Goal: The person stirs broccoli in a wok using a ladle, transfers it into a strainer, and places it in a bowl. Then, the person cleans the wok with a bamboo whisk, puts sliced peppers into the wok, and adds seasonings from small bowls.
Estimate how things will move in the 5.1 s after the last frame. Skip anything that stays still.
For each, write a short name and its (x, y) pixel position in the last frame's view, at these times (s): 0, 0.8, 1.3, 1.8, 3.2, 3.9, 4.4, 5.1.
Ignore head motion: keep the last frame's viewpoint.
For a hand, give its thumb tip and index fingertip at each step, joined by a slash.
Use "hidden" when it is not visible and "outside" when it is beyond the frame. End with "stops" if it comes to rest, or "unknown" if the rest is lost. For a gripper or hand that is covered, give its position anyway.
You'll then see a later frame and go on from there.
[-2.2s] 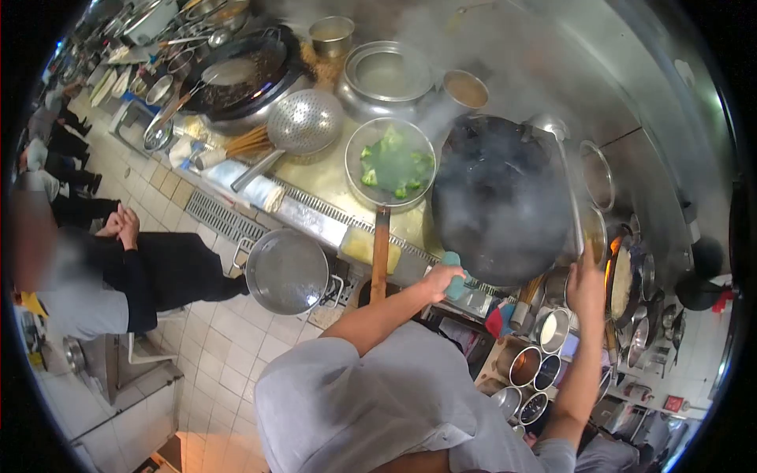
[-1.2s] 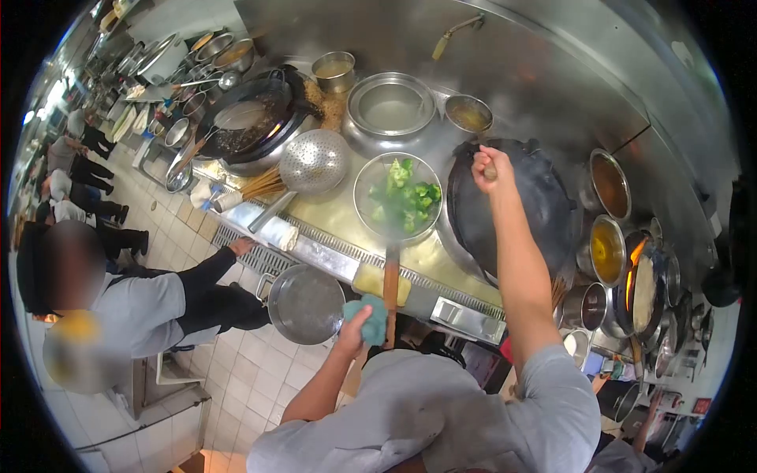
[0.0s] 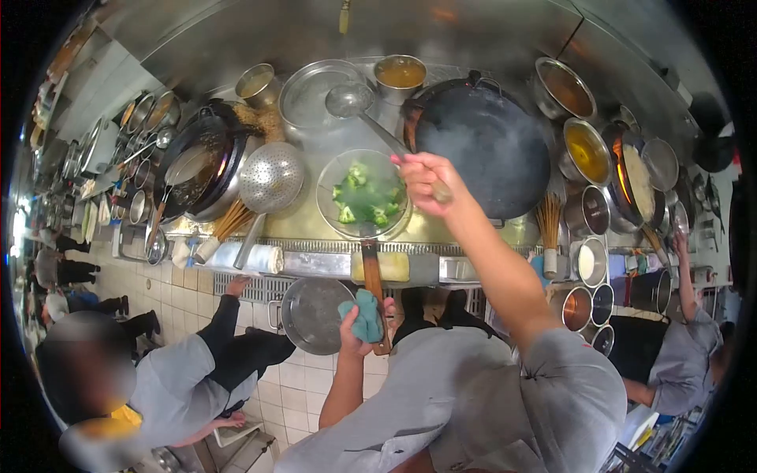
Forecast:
long steel ladle: (381, 132) (548, 245) (532, 207) (419, 208) outside outside outside outside
wire mesh strainer with wooden handle: (367, 222) (370, 222) (369, 234) (367, 229) (442, 380) outside outside outside
broccoli florets: (367, 197) (368, 197) (370, 198) (369, 200) (475, 442) outside outside outside
teal cloth: (363, 316) (378, 305) (388, 334) (365, 328) outside outside outside outside
left hand: (352, 306)/(377, 294) (379, 298)/(388, 297) (385, 328)/(396, 320) (365, 321)/(376, 312) outside outside outside outside
right hand: (411, 155)/(404, 157) (564, 325)/(558, 305) (538, 330)/(543, 292) (443, 313)/(452, 274) outside outside outside outside

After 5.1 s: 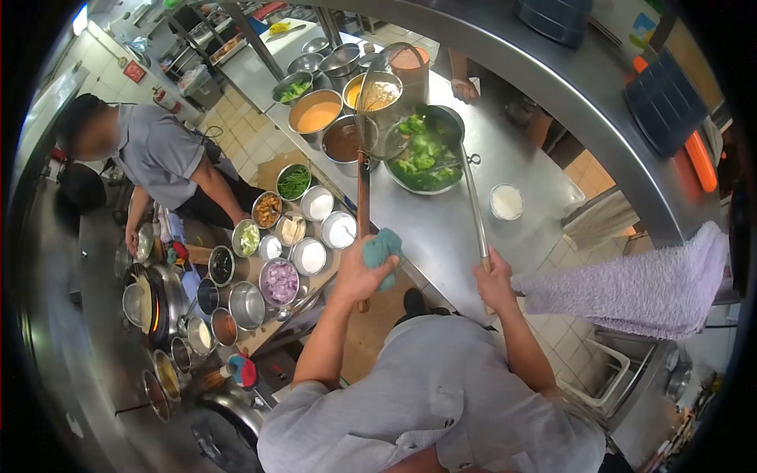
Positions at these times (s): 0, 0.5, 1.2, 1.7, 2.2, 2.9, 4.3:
long steel ladle: (471, 189) (474, 193) (455, 187) (473, 191) (422, 246) (242, 376) (299, 469)
wire mesh strainer with wooden handle: (378, 130) (385, 134) (384, 132) (349, 120) (229, 390) outside outside
teal cloth: (382, 254) (387, 265) (390, 259) (378, 278) outside outside outside
left hand: (396, 258)/(385, 249) (400, 271)/(389, 253) (403, 265)/(388, 248) (394, 280)/(384, 269) outside/(343, 461) outside outside
right hand: (477, 267)/(484, 243) (480, 274)/(490, 250) (481, 271)/(489, 247) (495, 292)/(502, 278) (459, 323)/(461, 319) (311, 392)/(305, 392) (228, 384)/(215, 376)

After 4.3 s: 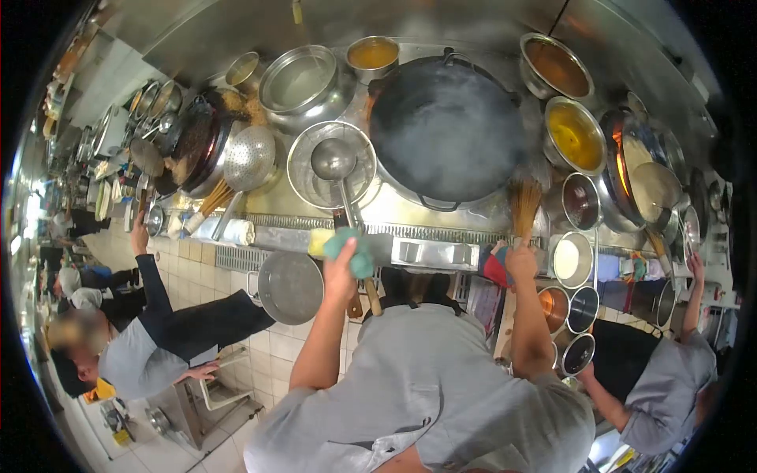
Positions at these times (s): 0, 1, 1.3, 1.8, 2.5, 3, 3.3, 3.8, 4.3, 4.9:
teal cloth: (349, 251) (429, 206) (427, 207) (413, 222) (406, 214) (430, 213) (431, 218) (394, 231) (437, 209) (442, 210)
large black wok: (447, 130) (445, 126) (446, 129) (444, 140) (457, 135) (493, 135) (503, 140) (425, 146) (445, 130) (446, 129)
bamboo whisk: (524, 213) (451, 168) (446, 109) (502, 194) (469, 217) (480, 220) (481, 240) (527, 125) (458, 93) (471, 91)
left hand: (353, 241)/(352, 237) (433, 196)/(435, 198) (433, 198)/(434, 200) (418, 212)/(416, 212) (420, 214)/(391, 194) (445, 223)/(422, 195) (442, 227)/(421, 196) (404, 223)/(397, 219) (444, 201)/(432, 202) (449, 203)/(438, 202)
right hand: (511, 248)/(531, 235) (466, 190)/(469, 175) (451, 129)/(455, 125) (515, 229)/(525, 205) (481, 249)/(480, 232) (494, 239)/(481, 227) (495, 238)/(483, 222) (550, 159)/(555, 134) (461, 112)/(469, 111) (475, 118)/(480, 126)

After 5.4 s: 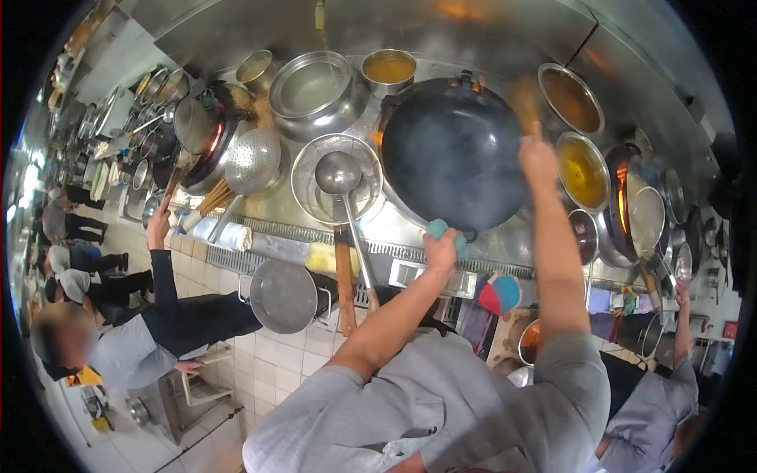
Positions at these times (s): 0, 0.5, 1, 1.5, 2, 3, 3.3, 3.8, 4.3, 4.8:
long steel ladle: (352, 225) (352, 225) (352, 225) (352, 225) (352, 225) (352, 225) (352, 225) (357, 230) (334, 221) (292, 125)
teal cloth: (446, 236) (447, 237) (443, 236) (436, 240) (387, 309) (438, 280) stops
bamboo whisk: (529, 111) (560, 124) (491, 187) (433, 202) (432, 206) (525, 253) stops
left hand: (452, 231)/(440, 228) (453, 230)/(442, 229) (452, 230)/(441, 228) (439, 229)/(437, 232) (398, 307)/(396, 299) (444, 296)/(433, 262) (446, 300)/(439, 261) (391, 318)/(369, 300) (361, 295)/(357, 285) (299, 171)/(296, 172)
right hand: (526, 139)/(535, 134) (558, 148)/(569, 140) (507, 202)/(508, 189) (450, 225)/(453, 206) (460, 247)/(460, 218) (523, 285)/(537, 271) (477, 314)/(479, 303) (447, 318)/(456, 302) (459, 320)/(464, 318) (460, 342)/(462, 334)

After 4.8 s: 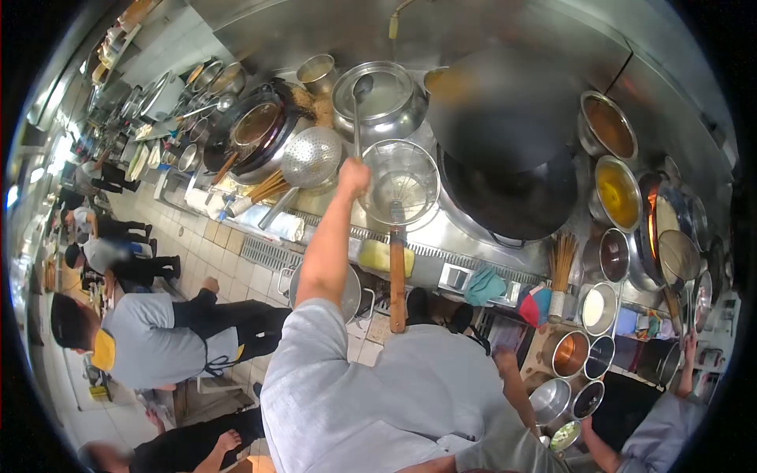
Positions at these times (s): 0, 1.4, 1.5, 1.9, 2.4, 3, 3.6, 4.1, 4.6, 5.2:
long steel ladle: (357, 125) (380, 234) (376, 240) (330, 225) (326, 229) (390, 234) stops
wire mesh strainer with wooden handle: (399, 207) (399, 210) (398, 210) (401, 188) (423, 155) (398, 208) stops
left hand: (364, 168)/(361, 169) (371, 315)/(376, 306) (367, 326)/(367, 313) (326, 317)/(324, 304) (327, 312)/(324, 302) (391, 301)/(391, 300) (375, 309)/(380, 317) (375, 396)/(369, 387) (412, 407)/(415, 397) outside
right hand: (494, 353)/(496, 346) (401, 302)/(393, 297) (396, 292)/(391, 282) (417, 288)/(422, 263) (414, 232)/(423, 205) (399, 284)/(402, 291) (423, 410)/(414, 411) (367, 428)/(370, 424) (362, 465)/(364, 459) outside

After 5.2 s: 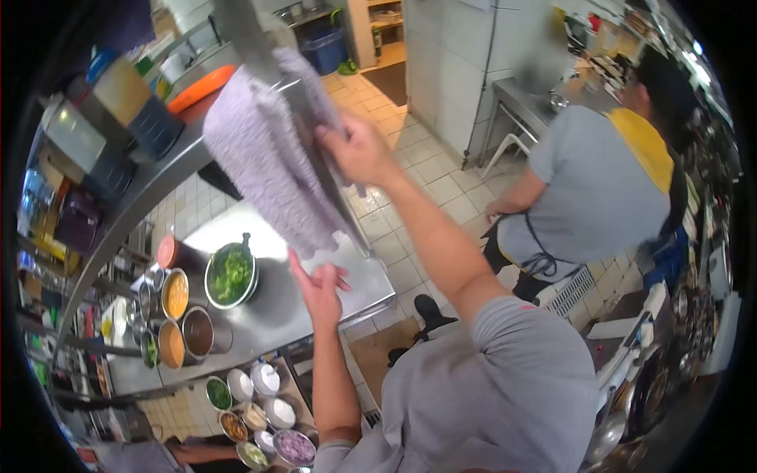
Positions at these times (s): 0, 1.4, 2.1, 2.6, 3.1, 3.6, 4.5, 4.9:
lavender towel: (272, 160) (304, 153) (352, 152) (378, 146) (387, 141) (270, 234) hidden hidden
left hand: (329, 262)/(317, 249) (355, 285)/(349, 272) (412, 179)/(374, 168) (442, 167)/(395, 160) (429, 237)/(414, 224) (389, 429)/(384, 431) (499, 467)/(498, 465) outside
right hand: (316, 134)/(315, 113) (353, 243)/(343, 227) (441, 236)/(424, 233) (474, 232)/(463, 227) (449, 203)/(440, 213) (362, 372)/(374, 370) outside outside

